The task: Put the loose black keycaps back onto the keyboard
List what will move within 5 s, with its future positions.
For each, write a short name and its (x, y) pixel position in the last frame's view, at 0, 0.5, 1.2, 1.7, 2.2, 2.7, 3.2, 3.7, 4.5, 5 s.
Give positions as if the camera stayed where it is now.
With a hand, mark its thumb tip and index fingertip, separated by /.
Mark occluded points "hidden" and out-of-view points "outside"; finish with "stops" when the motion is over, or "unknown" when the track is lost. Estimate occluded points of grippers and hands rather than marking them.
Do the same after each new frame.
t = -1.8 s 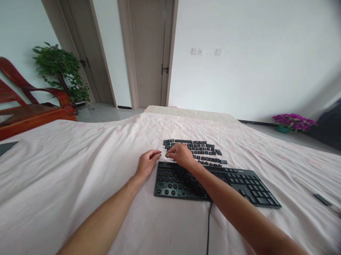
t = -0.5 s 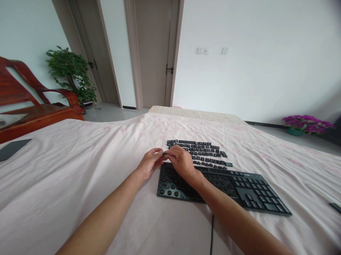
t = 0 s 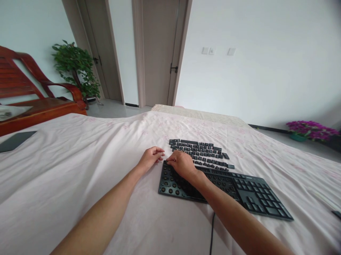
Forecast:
black keycap: hidden hidden hidden hidden hidden hidden (181, 160) (180, 160) (174, 163) (173, 163)
right hand: (169, 162)/(167, 161) (168, 161)/(167, 164) (169, 168)/(166, 167) (168, 161)/(169, 165) (168, 162)/(169, 165) (168, 169)/(166, 169) (187, 154)/(183, 154) (180, 157)/(181, 160) (175, 163)/(174, 163) (176, 163)/(175, 166)

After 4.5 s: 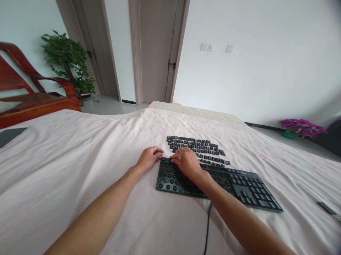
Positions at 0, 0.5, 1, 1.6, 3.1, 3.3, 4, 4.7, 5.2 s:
black keycap: (182, 158) (182, 158) (182, 158) (182, 158) (182, 158) (182, 158) (182, 158) (182, 157) (174, 155)
left hand: (162, 154)/(164, 153) (162, 154)/(164, 154) (163, 154)/(164, 154) (163, 154)/(164, 154) (163, 155)/(164, 154) (163, 155)/(164, 154) (163, 155)/(164, 155) (162, 154)/(164, 154) (172, 159)/(172, 155)
right hand: (172, 159)/(171, 160) (173, 159)/(172, 162) (175, 166)/(171, 161) (174, 159)/(173, 163) (175, 164)/(173, 164) (176, 167)/(171, 164) (188, 156)/(185, 158) (183, 155)/(183, 158) (176, 155)/(175, 158)

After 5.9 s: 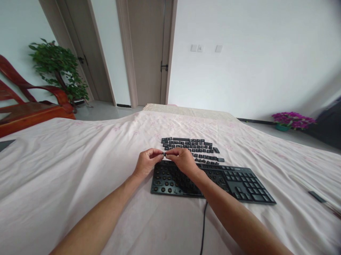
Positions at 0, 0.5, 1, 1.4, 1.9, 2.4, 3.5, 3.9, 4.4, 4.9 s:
black keycap: (165, 154) (166, 154) (170, 161) stops
right hand: (167, 156)/(165, 154) (167, 155)/(164, 153) (173, 162)/(171, 161) (173, 161)/(170, 164) (174, 167)/(171, 168) (185, 159)/(177, 159) (180, 155)/(178, 157) (179, 157)/(178, 157) (178, 155)/(178, 156) (178, 161)/(175, 162)

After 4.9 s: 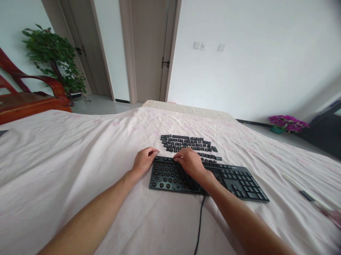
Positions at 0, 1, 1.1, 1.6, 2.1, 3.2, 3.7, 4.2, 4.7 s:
black keycap: hidden hidden hidden (185, 156) (185, 156) (179, 159) stops
right hand: (177, 158)/(174, 159) (179, 165)/(174, 165) (184, 163)/(176, 162) (236, 163)/(230, 157) (190, 154)/(188, 155) (182, 158)/(180, 158) (180, 159)/(178, 161) stops

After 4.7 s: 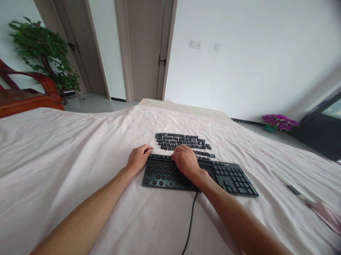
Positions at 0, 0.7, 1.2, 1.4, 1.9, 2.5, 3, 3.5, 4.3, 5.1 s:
black keycap: (182, 154) (182, 154) (182, 154) (182, 154) (182, 154) (179, 153) (179, 152) (183, 146) (178, 157) (179, 158)
right hand: (173, 156)/(173, 160) (175, 159)/(172, 162) (182, 161)/(173, 158) (193, 151)/(185, 149) (184, 152)/(182, 154) (180, 151)/(179, 153) (180, 152)/(180, 154) (185, 146)/(183, 146) (180, 157)/(178, 157) (181, 158)/(179, 159)

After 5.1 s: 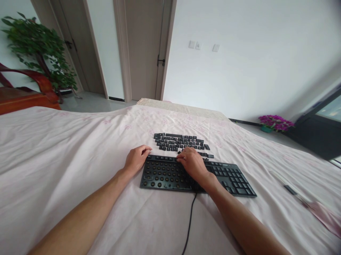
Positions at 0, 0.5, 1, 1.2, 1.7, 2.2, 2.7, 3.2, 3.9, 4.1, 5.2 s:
left hand: (149, 151)/(152, 151) (149, 151)/(152, 151) (149, 151)/(152, 151) (149, 151)/(152, 151) (149, 151)/(152, 151) (148, 151)/(152, 151) (149, 151)/(152, 151) (149, 151)/(152, 151) (149, 151)/(152, 151) (151, 148)/(153, 147) (170, 158)/(165, 157)
right hand: (179, 158)/(178, 160) (179, 159)/(179, 162) (179, 158)/(178, 160) (181, 160)/(179, 164) (180, 162)/(179, 165) (182, 166)/(176, 162) (184, 163)/(177, 162) (184, 151)/(182, 151) (179, 154)/(176, 157) (176, 151)/(174, 151) (171, 159)/(167, 155)

